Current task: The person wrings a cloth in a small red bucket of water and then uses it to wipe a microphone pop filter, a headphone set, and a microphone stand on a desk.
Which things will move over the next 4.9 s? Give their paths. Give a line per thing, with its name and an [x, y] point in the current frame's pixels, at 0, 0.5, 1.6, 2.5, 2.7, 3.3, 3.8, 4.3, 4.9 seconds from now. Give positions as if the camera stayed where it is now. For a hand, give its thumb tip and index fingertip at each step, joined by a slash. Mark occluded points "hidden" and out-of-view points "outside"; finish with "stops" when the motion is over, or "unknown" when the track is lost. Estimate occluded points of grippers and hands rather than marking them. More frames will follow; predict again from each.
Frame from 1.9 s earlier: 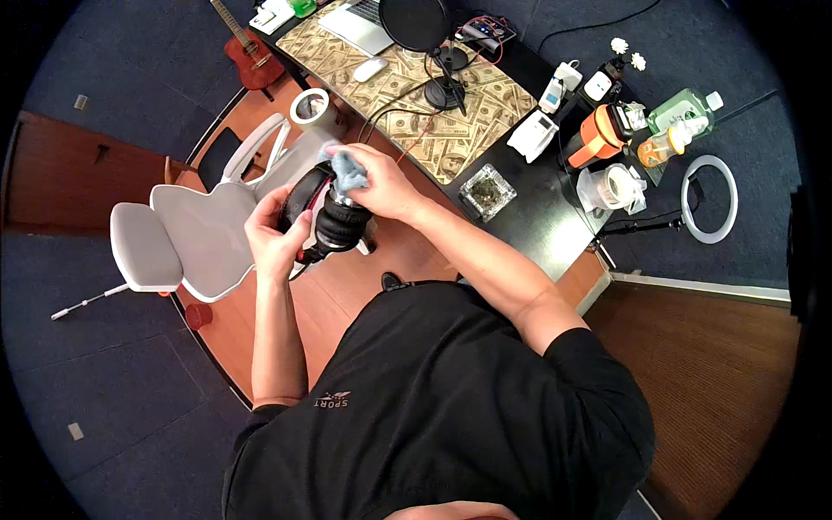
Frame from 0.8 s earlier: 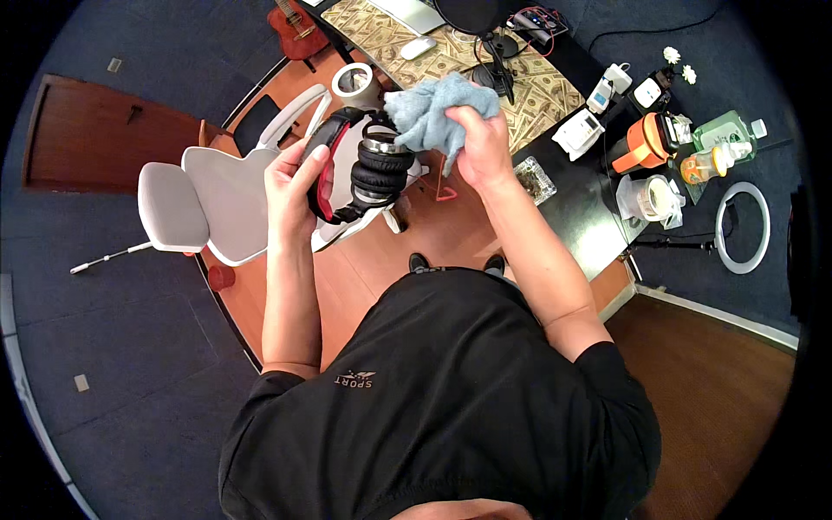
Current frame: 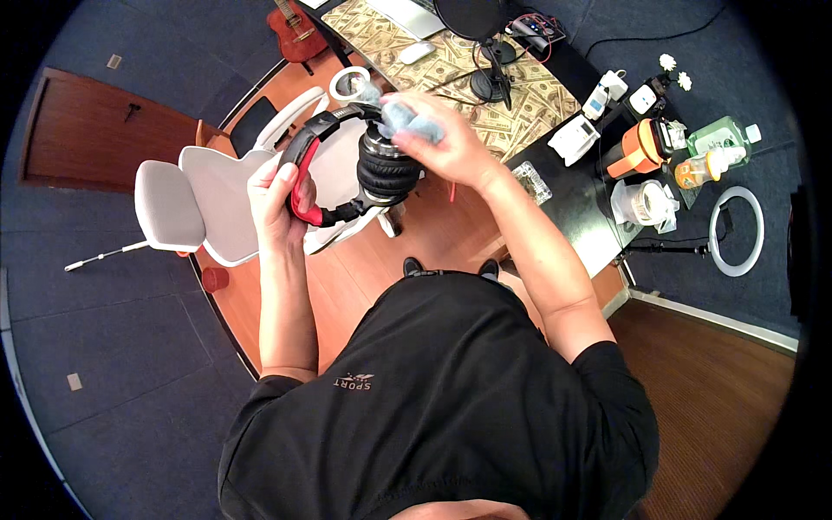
black and red headphones: [354, 165] [353, 146] [355, 125] [380, 115] [401, 97] [391, 94] [367, 107] [370, 127] [379, 105]
light blue cloth: [407, 120] [408, 126] [405, 136] [455, 74] [349, 124] [335, 128] [364, 103] [385, 139] [388, 117]
left hand: [289, 161]/[305, 150] [299, 122]/[328, 111] [290, 90]/[324, 80] [343, 129]/[350, 118] [332, 128]/[352, 110] [320, 127]/[340, 107] [335, 136]/[323, 110] [355, 141]/[326, 118] [346, 120]/[332, 104]
right hand: [402, 131]/[395, 99] [400, 142]/[408, 104] [402, 133]/[405, 98] [429, 79]/[449, 53] [340, 141]/[351, 88] [334, 140]/[330, 103] [345, 102]/[346, 107] [351, 94]/[341, 113] [364, 115]/[364, 100]

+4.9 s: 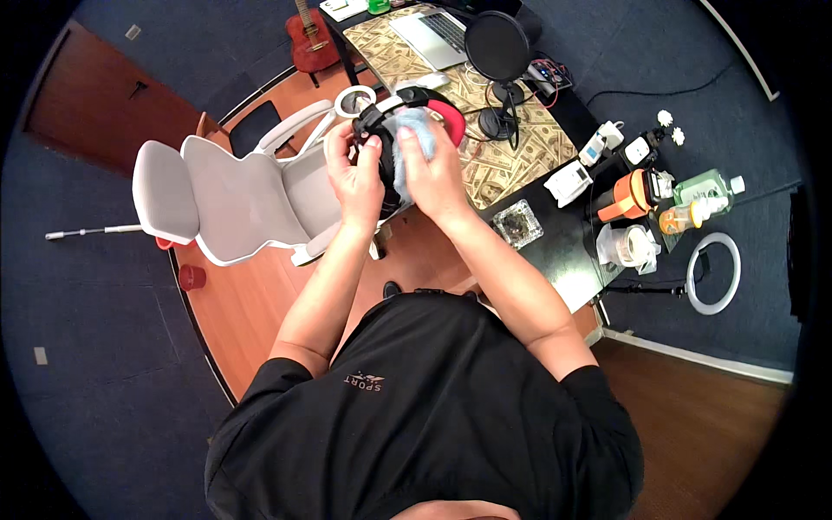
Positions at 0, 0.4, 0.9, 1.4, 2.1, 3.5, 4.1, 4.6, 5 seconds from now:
black and red headphones: [400, 130] [394, 132] [380, 142] [393, 147] [404, 155] [376, 158] [353, 174] [346, 173] [346, 168]
light blue cloth: [412, 143] [369, 155] [458, 189] [462, 176] [467, 173] [485, 168] [399, 144] [413, 126] [407, 132]
left hand: [368, 139]/[357, 122] [338, 125]/[352, 125] [322, 120]/[343, 113] [337, 112]/[352, 108] [330, 157]/[397, 142] [341, 142]/[417, 128] [373, 137]/[405, 122] [402, 145]/[387, 113] [369, 137]/[396, 118]
right hand: [391, 137]/[391, 123] [388, 207]/[375, 180] [466, 154]/[473, 136] [450, 142]/[447, 137] [463, 115]/[465, 129] [504, 135]/[495, 136] [392, 151]/[395, 110] [420, 107]/[413, 105] [404, 131]/[400, 100]

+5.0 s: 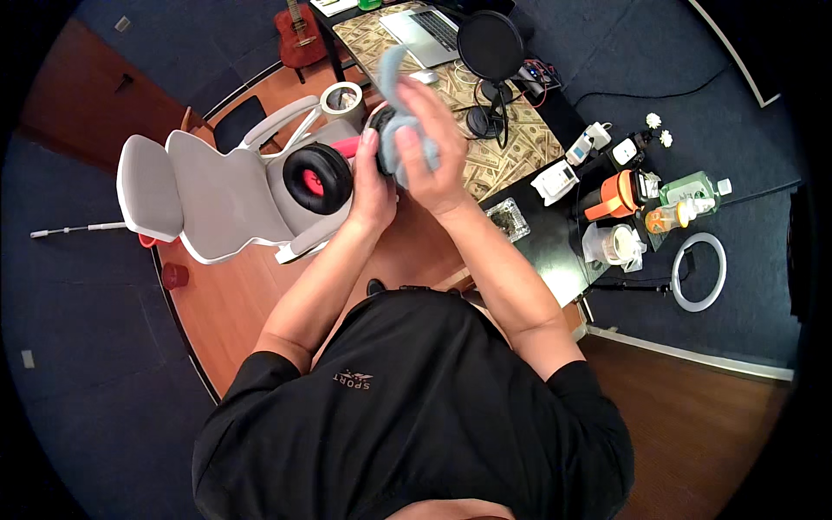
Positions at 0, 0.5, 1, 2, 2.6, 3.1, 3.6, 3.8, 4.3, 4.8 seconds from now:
black and red headphones: [338, 162] [340, 144] [320, 149] [463, 186] [518, 210] [506, 203] [564, 127] [561, 127] [584, 153] [564, 134]
light blue cloth: [404, 127] [436, 130] [380, 140] [499, 216] [553, 227] [532, 245] [572, 192] [587, 170] [607, 184] [592, 172]
left hand: [364, 132]/[390, 113] [334, 117]/[371, 96] [329, 119]/[363, 101] [413, 167]/[458, 210] [483, 220]/[486, 202] [476, 238]/[471, 198] [503, 201]/[507, 179] [503, 169]/[517, 143] [545, 166]/[537, 141] [529, 171]/[521, 171]
right hand: [401, 126]/[398, 95] [431, 128]/[440, 108] [381, 157]/[376, 132] [516, 199]/[512, 201] [564, 231]/[568, 220] [544, 214]/[540, 217] [581, 139]/[595, 147] [591, 135]/[601, 142] [618, 153]/[618, 160] [585, 127]/[591, 132]

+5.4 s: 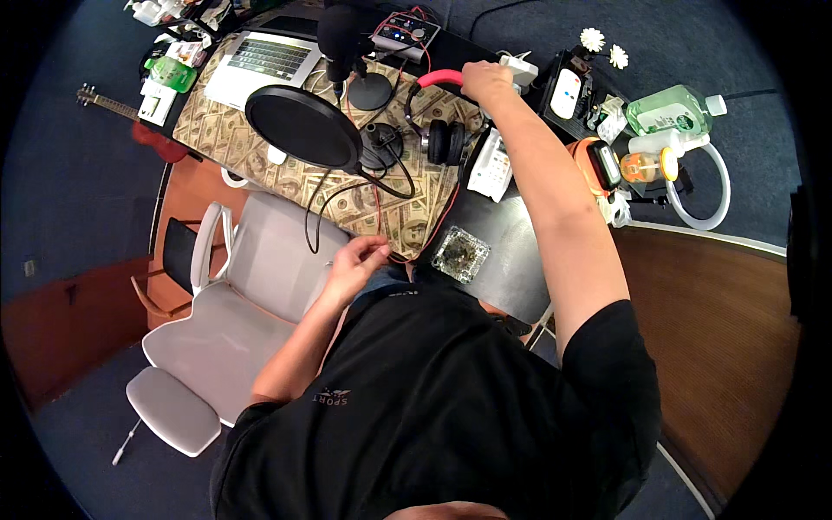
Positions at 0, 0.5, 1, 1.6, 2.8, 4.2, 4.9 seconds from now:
light blue cloth: [485, 113] [450, 82] [371, 89] [377, 93] [363, 109] [354, 99] [392, 88]
left hand: [386, 244]/[386, 240] [283, 141]/[286, 141] [354, 88]/[342, 66] [359, 83]/[353, 76] [327, 96]/[325, 75] [341, 76]/[345, 68] [388, 79]/[398, 67]
right hand: [466, 85]/[473, 75] [454, 45]/[462, 55] [370, 96]/[376, 82] [376, 97]/[382, 90] [360, 106]/[378, 99] [380, 111]/[387, 103] [388, 111]/[389, 106]

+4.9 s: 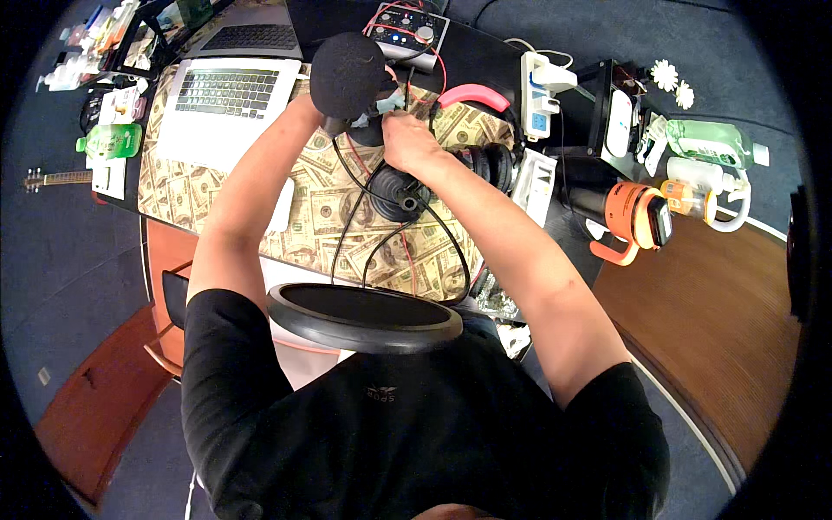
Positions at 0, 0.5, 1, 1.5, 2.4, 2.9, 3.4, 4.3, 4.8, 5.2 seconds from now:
light blue cloth: [387, 101] [350, 142] [362, 147] [378, 108] [380, 104] [403, 37] [424, 102] [358, 57] [360, 97] [354, 116]
left hand: [381, 91]/[389, 72] [323, 148]/[354, 126] [332, 157]/[327, 118] [358, 139]/[339, 113] [313, 133]/[314, 115] [348, 113]/[302, 47] [347, 101]/[310, 50] [340, 97]/[310, 53] [334, 125]/[318, 98] [338, 121]/[320, 102]
right hand: [393, 136]/[391, 128] [383, 134]/[384, 118] [378, 143]/[386, 117] [377, 109]/[367, 96] [388, 92]/[390, 77] [395, 75]/[406, 20] [418, 91]/[428, 70] [369, 78]/[364, 41] [376, 124]/[375, 98] [376, 124]/[376, 108]

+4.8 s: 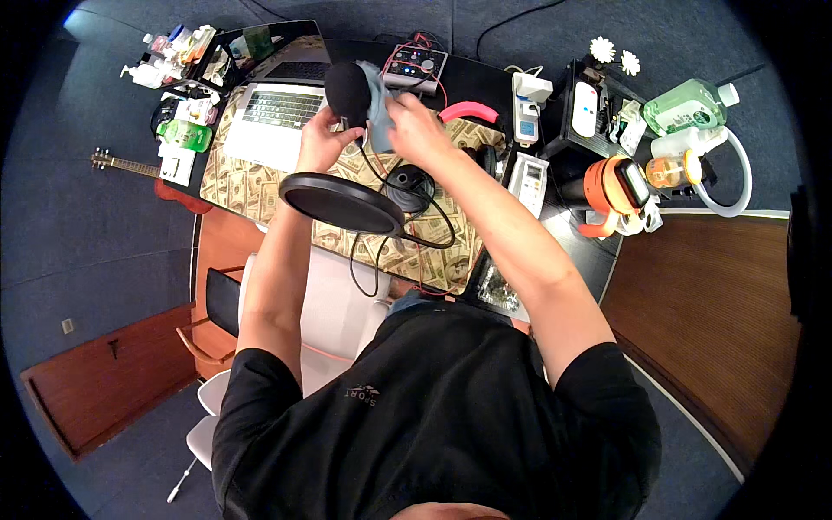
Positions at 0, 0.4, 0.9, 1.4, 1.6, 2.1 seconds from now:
light blue cloth: [378, 107] [376, 122] [503, 147] [453, 329] [458, 361] [399, 412]
left hand: [360, 126]/[350, 108] [363, 124]/[353, 112] [321, 177]/[309, 164] [451, 332]/[428, 298] [452, 347]/[438, 328] [395, 406]/[382, 393]
right hand: [389, 126]/[390, 108] [391, 128]/[393, 118] [526, 131]/[522, 115] [452, 345]/[439, 299] [461, 379]/[441, 338] [397, 413]/[398, 405]

